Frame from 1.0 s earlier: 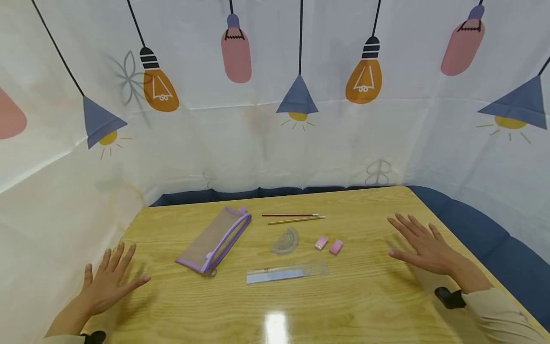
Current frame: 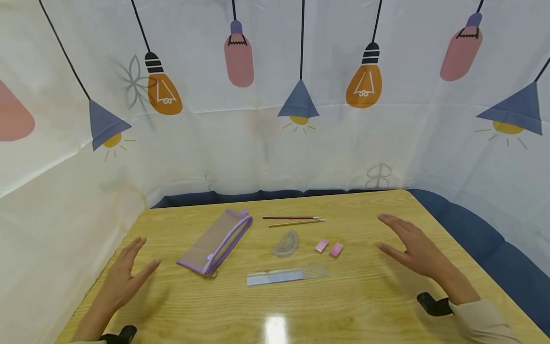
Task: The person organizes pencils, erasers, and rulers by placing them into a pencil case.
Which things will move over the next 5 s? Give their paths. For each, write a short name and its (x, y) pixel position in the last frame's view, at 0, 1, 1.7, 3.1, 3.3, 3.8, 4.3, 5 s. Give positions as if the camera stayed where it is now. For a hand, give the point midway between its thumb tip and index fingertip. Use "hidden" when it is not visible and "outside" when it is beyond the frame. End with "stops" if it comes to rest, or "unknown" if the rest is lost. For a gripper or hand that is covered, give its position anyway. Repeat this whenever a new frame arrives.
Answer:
left hand: (147, 251) (175, 243) (197, 246) (207, 252) stops
right hand: (383, 234) (359, 240) (333, 249) (306, 272) (304, 273) (301, 274) (299, 276) (299, 279)

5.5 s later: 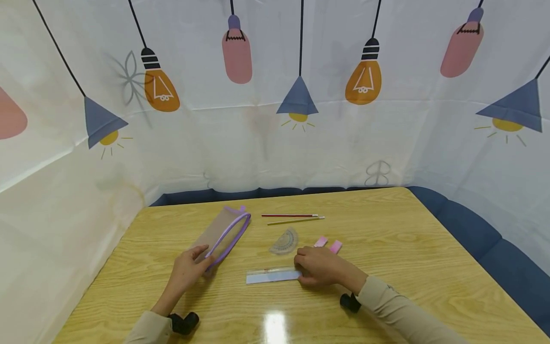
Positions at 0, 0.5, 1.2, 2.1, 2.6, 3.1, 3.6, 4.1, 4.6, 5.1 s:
purple mesh pencil case: (217, 239) (220, 238) (224, 239) (228, 242) (228, 242) (230, 244) stops
clear ruler with pale blue strip: (284, 273) (285, 273) (285, 277) (276, 271) (269, 259) (259, 252) (253, 251) (247, 251) (243, 252) (239, 255)
right hand: (301, 278) (302, 278) (301, 278) (292, 270) (286, 258) (276, 249) (269, 248) (264, 247) (258, 249) (252, 252)

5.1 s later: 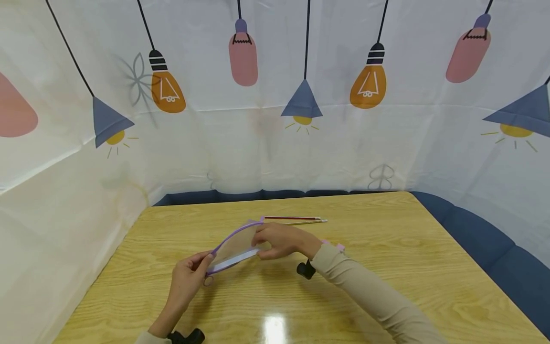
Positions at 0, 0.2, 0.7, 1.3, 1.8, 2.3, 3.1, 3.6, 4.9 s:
clear ruler with pale blue strip: (242, 256) (240, 257) (239, 257) (239, 261) (239, 260) (238, 256) (236, 253) (235, 253) (230, 243)
right hand: (255, 254) (251, 254) (247, 255) (247, 261) (258, 260) (250, 254) (247, 250) (250, 250) (242, 246)

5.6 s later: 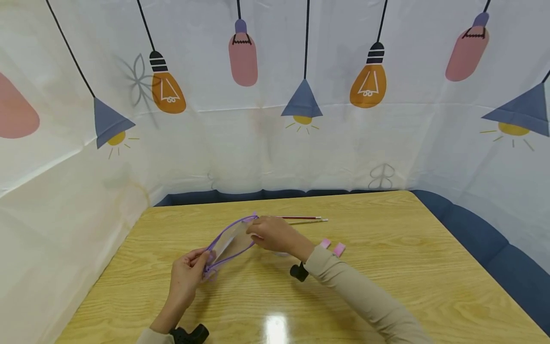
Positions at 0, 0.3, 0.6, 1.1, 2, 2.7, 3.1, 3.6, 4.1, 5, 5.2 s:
right hand: (248, 239) (253, 236) (258, 233) (270, 225) (307, 221) (329, 225) (336, 230) (340, 239) (342, 244) (341, 253) (341, 254)

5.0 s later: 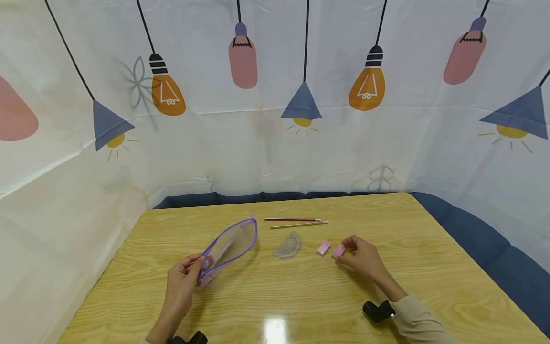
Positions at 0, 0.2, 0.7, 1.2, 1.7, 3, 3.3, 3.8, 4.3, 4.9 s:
pink eraser: (339, 252) (339, 252) (339, 252) (338, 251) (334, 249) (316, 247) (312, 247) (299, 250) (283, 252) (267, 251)
right hand: (341, 255) (341, 256) (341, 258) (340, 256) (337, 254) (317, 251) (313, 252) (300, 254) (283, 257) (265, 254)

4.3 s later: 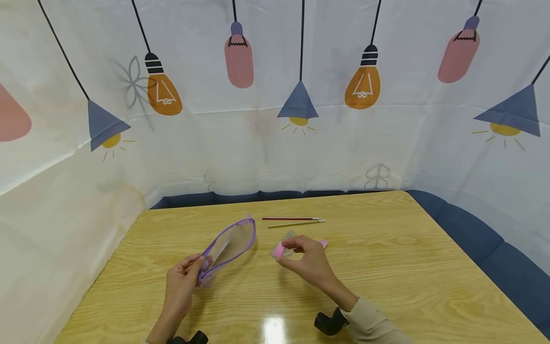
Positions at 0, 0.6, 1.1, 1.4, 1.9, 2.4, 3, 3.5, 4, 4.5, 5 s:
pink eraser: (279, 250) (263, 249) (257, 247) (252, 246) (245, 243) (237, 246) (234, 247) (233, 251) stops
right hand: (280, 255) (262, 253) (256, 251) (252, 250) (243, 247) (236, 251) (232, 254) (232, 256) (236, 258) (235, 259) (230, 256)

